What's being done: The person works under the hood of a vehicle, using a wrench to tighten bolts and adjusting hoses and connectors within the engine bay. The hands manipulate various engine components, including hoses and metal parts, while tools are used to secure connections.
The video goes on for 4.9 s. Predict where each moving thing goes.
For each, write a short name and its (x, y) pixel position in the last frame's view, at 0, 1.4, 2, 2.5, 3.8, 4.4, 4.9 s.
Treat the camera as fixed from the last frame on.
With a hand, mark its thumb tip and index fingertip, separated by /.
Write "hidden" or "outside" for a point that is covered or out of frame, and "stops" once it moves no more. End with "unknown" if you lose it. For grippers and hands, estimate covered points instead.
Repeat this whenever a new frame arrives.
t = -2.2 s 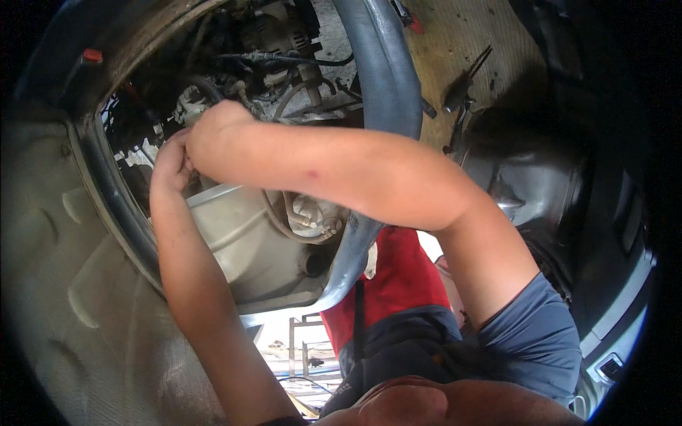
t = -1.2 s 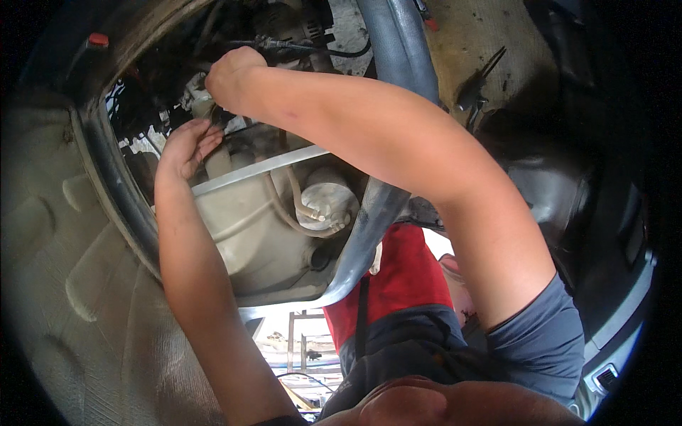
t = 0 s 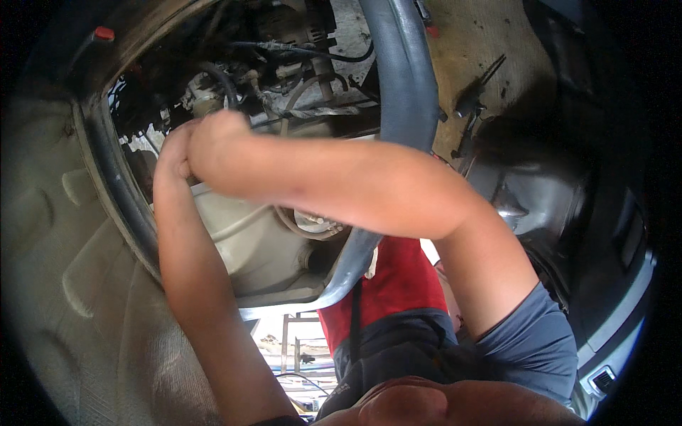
silver ring wrench: hidden (216, 107) (219, 105) (221, 104) (467, 50) (450, 41) (450, 41)
left hand: (202, 123)/(208, 118) (205, 117)/(209, 114) (204, 118)/(212, 113) (207, 117)/(210, 115) (269, 84)/(261, 92) (251, 68)/(247, 69) (210, 115)/(193, 102)
right hand: (214, 168)/(211, 156) (236, 80)/(229, 80) (227, 156)/(224, 150) (239, 78)/(234, 76) (459, 67)/(467, 55) (427, 52)/(420, 41) (426, 54)/(420, 46)

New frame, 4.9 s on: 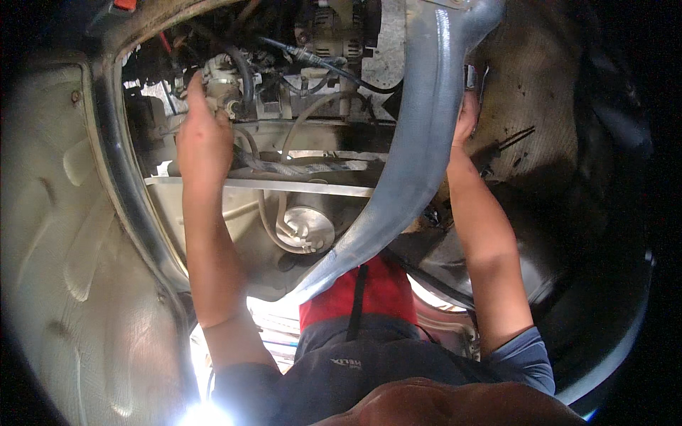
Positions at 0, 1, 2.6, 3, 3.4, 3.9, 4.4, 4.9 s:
grey rubber hose: (309, 109) (304, 88) (304, 112) stops
left hand: (220, 109)/(207, 90) (307, 118)/(310, 104) (269, 55)/(265, 52) (270, 53)/(270, 44) (271, 52)/(271, 47) (276, 39)/(267, 38) (283, 40)/(279, 33) (263, 47)/(275, 40)

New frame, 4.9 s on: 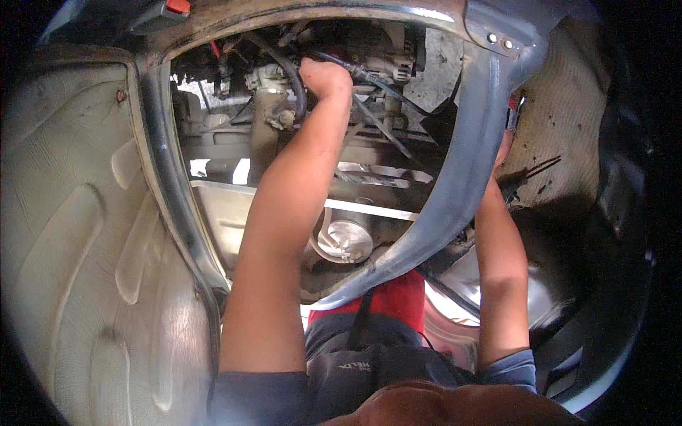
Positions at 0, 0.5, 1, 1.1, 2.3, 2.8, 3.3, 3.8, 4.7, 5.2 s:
left hand: (311, 56)/(323, 49) (312, 50)/(325, 42) (317, 52)/(324, 49) (325, 44)/(329, 42) (338, 43)/(326, 37) (325, 44)/(325, 35) (338, 44)/(326, 36) (327, 47)/(322, 39) (337, 44)/(326, 38) (283, 102)/(271, 97)

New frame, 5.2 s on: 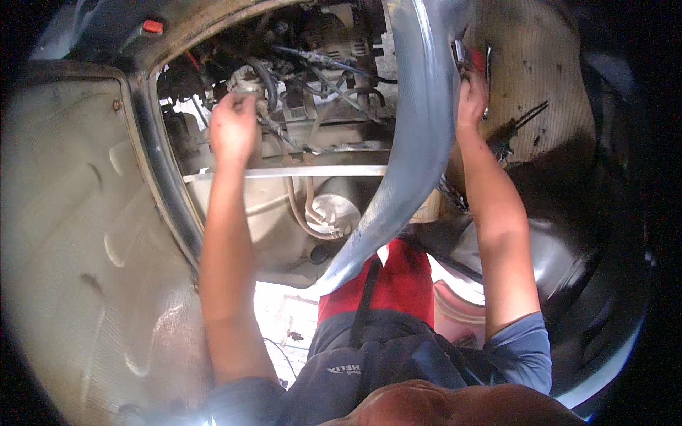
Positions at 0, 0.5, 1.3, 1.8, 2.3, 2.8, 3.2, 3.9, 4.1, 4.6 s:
left hand: (257, 97)/(249, 97) (251, 92)/(258, 103) (295, 88)/(293, 82) (301, 69)/(299, 74) (303, 71)/(303, 73) (319, 63)/(318, 61) (307, 62)/(305, 63) (307, 62)/(303, 63) (307, 65)/(305, 63) (308, 59)/(312, 59)
right hand: (465, 80)/(466, 71) (459, 142)/(460, 132) (516, 105)/(517, 97) (526, 79)/(514, 74) (315, 98)/(325, 97) (307, 81)/(322, 82) (339, 49)/(344, 46) (330, 35)/(327, 29) (328, 38)/(323, 30) (329, 39)/(315, 34)

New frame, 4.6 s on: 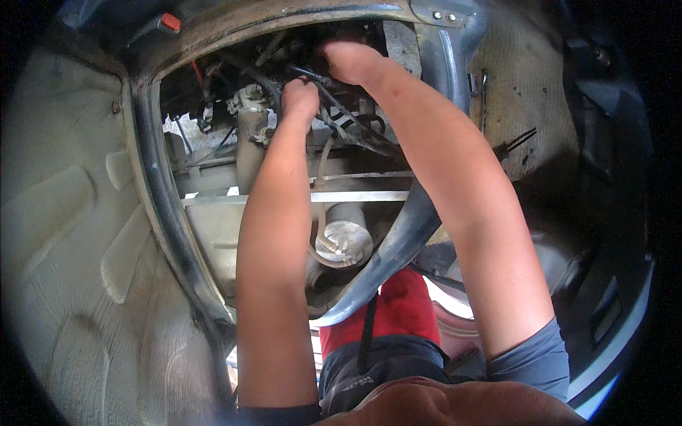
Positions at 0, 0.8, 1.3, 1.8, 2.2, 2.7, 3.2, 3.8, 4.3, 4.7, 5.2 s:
silver ring wrench: (484, 102) (484, 102) (484, 102) (484, 102) (484, 102) (484, 102) (484, 102) (484, 102) (484, 102) (476, 102) (489, 161)
left hand: (313, 83)/(315, 83) (311, 84)/(310, 79) (308, 86)/(308, 84) (314, 81)/(308, 82) (311, 84)/(307, 85) (299, 88)/(297, 86) (303, 89)/(294, 94) (306, 90)/(299, 93) (300, 88)/(295, 87) (316, 152)/(303, 144) (317, 164)/(311, 162)
right hand: (336, 64)/(321, 58) (339, 67)/(329, 63) (332, 66)/(325, 62) (340, 58)/(333, 57) (329, 59)/(320, 55) (314, 71)/(309, 68) (316, 70)/(314, 69) (325, 68)/(319, 68) (331, 60)/(330, 51) (471, 108)/(477, 102) (474, 190)/(457, 147)

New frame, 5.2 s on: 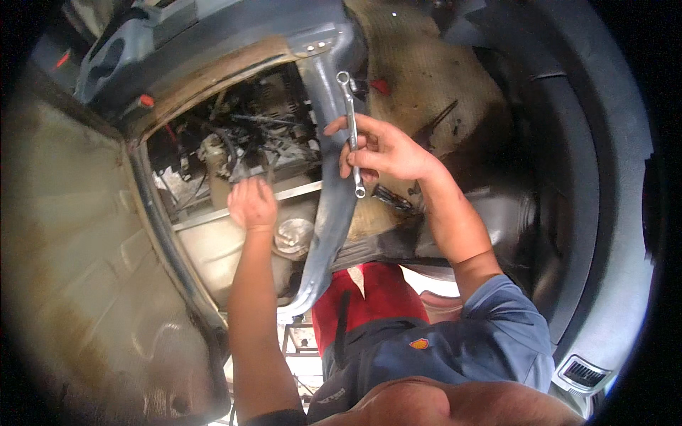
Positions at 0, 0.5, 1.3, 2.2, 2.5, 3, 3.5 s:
silver ring wrench: (352, 134) (258, 101) (276, 98) (275, 104) (275, 99) stops
right hand: (350, 158)/(331, 134) (267, 121)/(270, 116) (285, 96)/(287, 96) (289, 103)/(288, 100) (291, 98)/(288, 96) (295, 112)/(291, 113) (291, 96)/(289, 95)

